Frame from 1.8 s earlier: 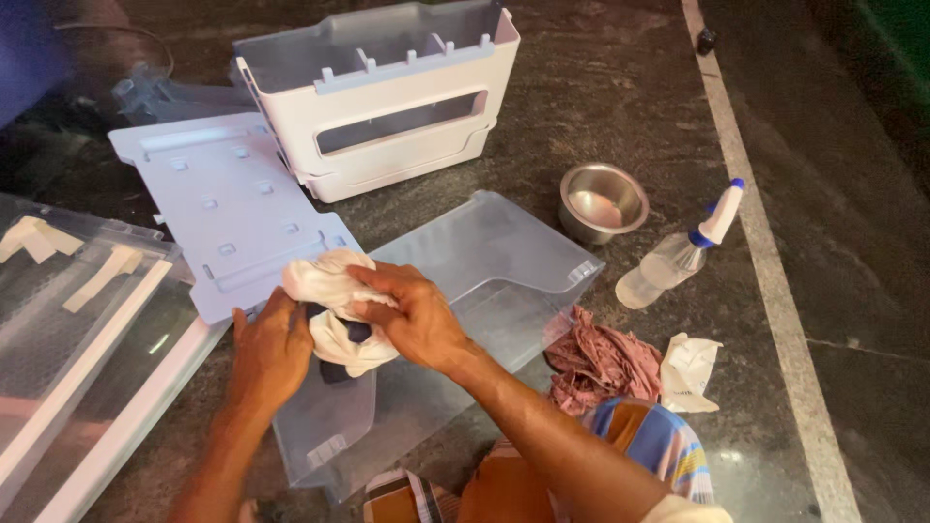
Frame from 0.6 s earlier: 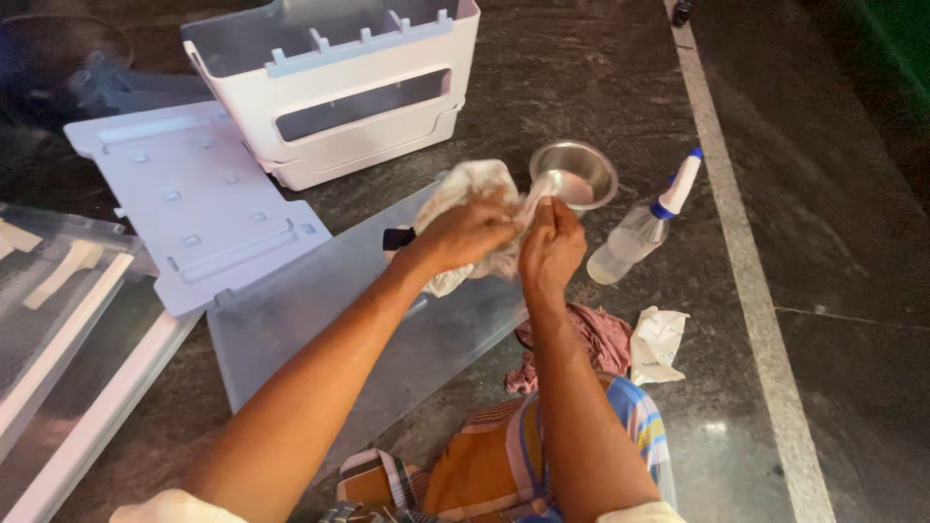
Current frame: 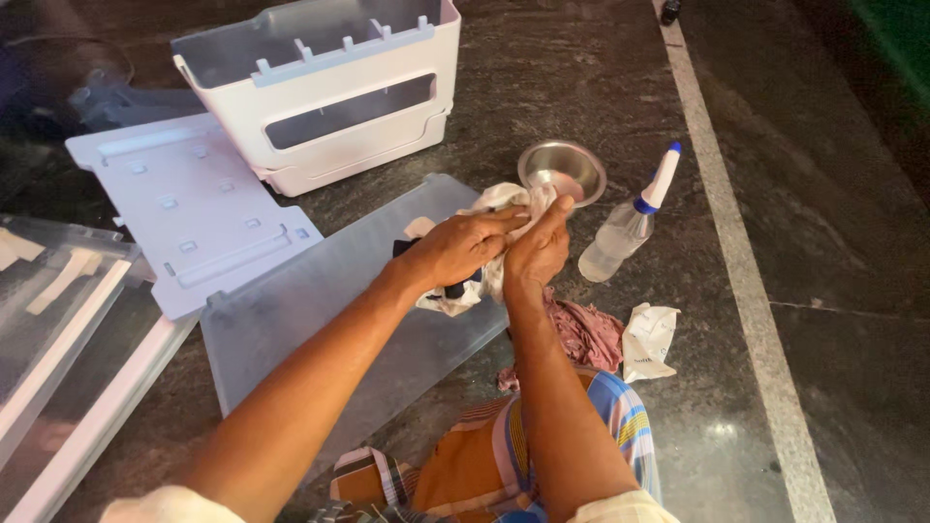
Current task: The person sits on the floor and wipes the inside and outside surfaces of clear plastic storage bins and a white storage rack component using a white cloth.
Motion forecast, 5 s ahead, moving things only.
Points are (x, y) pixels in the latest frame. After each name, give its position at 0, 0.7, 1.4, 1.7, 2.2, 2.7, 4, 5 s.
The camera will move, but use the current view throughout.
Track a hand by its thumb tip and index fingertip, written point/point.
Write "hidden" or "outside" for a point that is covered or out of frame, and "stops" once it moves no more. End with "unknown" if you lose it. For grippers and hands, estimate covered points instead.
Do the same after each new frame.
white cloth with navy trim: (477, 250) (480, 260) (458, 260) (399, 252) (421, 250) (429, 261) (302, 344) (221, 315)
clear plastic storage bin: (371, 323) (361, 323) (353, 326) (366, 327) (365, 328) (349, 331) (389, 329) (393, 333)
left hand: (504, 236)/(528, 212) (513, 210)/(522, 205) (466, 226)/(480, 214) (379, 230)/(393, 210) (408, 228)/(417, 215) (434, 250)/(450, 216) (258, 299)/(255, 268) (206, 333)/(230, 309)
right hand: (561, 193)/(546, 188) (543, 200)/(535, 201) (507, 200)/(510, 196) (511, 199)/(512, 195) (512, 203)/(515, 194) (510, 199)/(516, 201) (241, 321)/(246, 264) (227, 341)/(218, 303)

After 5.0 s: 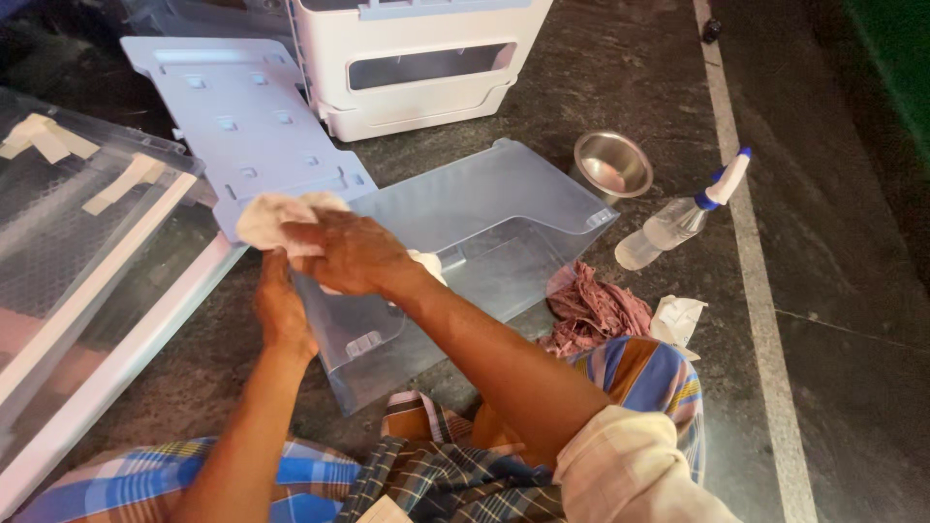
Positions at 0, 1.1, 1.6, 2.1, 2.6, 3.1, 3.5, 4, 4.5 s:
white cloth with navy trim: (302, 232) (306, 261) (313, 283) (291, 325) (293, 244) (488, 178) (431, 204) (523, 197) (547, 190)
clear plastic storage bin: (450, 276) (441, 256) (448, 254) (438, 241) (439, 252) (434, 257) (434, 253) (429, 266) (393, 224)
left hand: (279, 249)/(292, 232) (284, 236)/(274, 213) (281, 236)/(273, 213) (319, 269)/(272, 219) (225, 231)/(268, 209) (318, 239)/(275, 221) (305, 240)/(275, 220) (304, 221)/(322, 225) (289, 217)/(238, 164)
right hand: (308, 258)/(297, 221) (359, 259)/(333, 252) (362, 280)/(338, 274) (334, 309)/(308, 305) (316, 247)/(296, 242) (390, 190)/(383, 184) (420, 180)/(408, 165) (508, 161)/(530, 150) (559, 125)/(581, 132)

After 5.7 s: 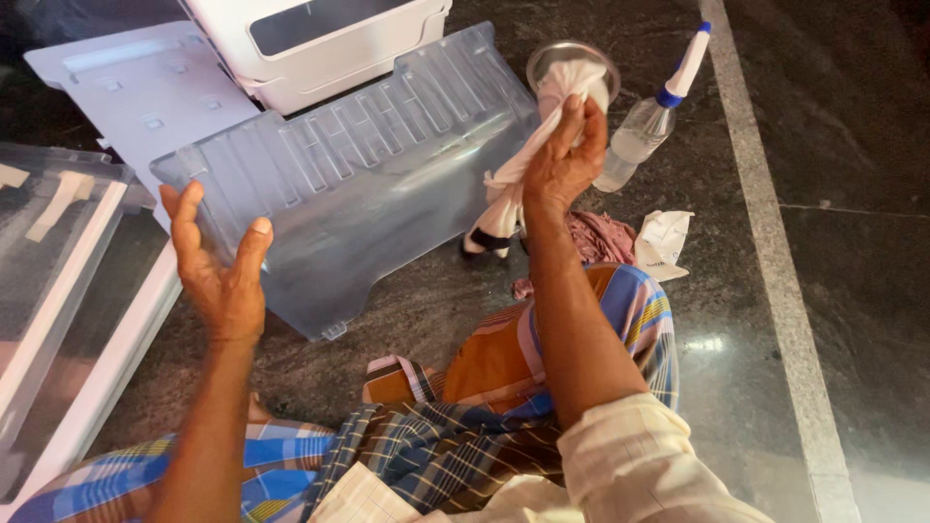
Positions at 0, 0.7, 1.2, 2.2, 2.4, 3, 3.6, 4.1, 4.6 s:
white cloth with navy trim: (535, 145) (429, 97) (388, 129) (354, 148) (422, 127) (398, 129) (356, 133) (337, 111) (455, 83)
clear plastic storage bin: (349, 182) (372, 207) (367, 197) (353, 195) (354, 192) (361, 188) (366, 186) (372, 184) (362, 191)
left hand: (267, 226)/(197, 185) (379, 229)/(320, 108) (379, 230)/(325, 111) (369, 239)/(313, 113) (367, 234)/(308, 108) (374, 227)/(318, 102) (373, 235)/(318, 115) (373, 232)/(323, 113) (380, 222)/(314, 106)
right hand: (576, 94)/(575, 93) (399, 131)/(433, 53) (368, 132)/(385, 83) (335, 126)/(337, 86) (418, 84)/(416, 47) (423, 131)/(390, 86) (373, 130)/(347, 102) (368, 137)/(338, 103) (459, 61)/(444, 29)

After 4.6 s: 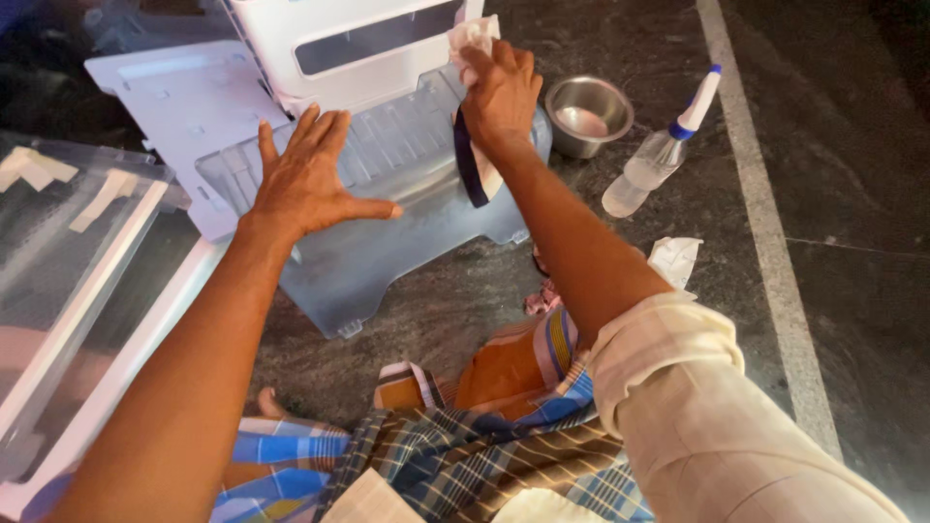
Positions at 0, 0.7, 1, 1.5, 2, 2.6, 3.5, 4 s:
white cloth with navy trim: (474, 99) (447, 124) (391, 67) (488, 68) (482, 81) (497, 68) (373, 104) (377, 101)
clear plastic storage bin: (381, 196) (380, 190) (386, 179) (376, 182) (380, 180) (377, 176) (396, 179) (386, 183)
left hand: (396, 226)/(340, 114) (393, 214)/(338, 104) (391, 221)/(339, 105) (388, 219)/(334, 101) (387, 217)/(333, 104) (391, 213)/(336, 99) (398, 209)/(324, 69) (398, 205)/(338, 81)
right hand: (479, 78)/(466, 48) (452, 88)/(440, 65) (398, 109)/(375, 85) (476, 68)/(467, 28) (479, 64)/(479, 21) (487, 60)/(491, 18) (365, 120)/(354, 82) (367, 101)/(354, 65)

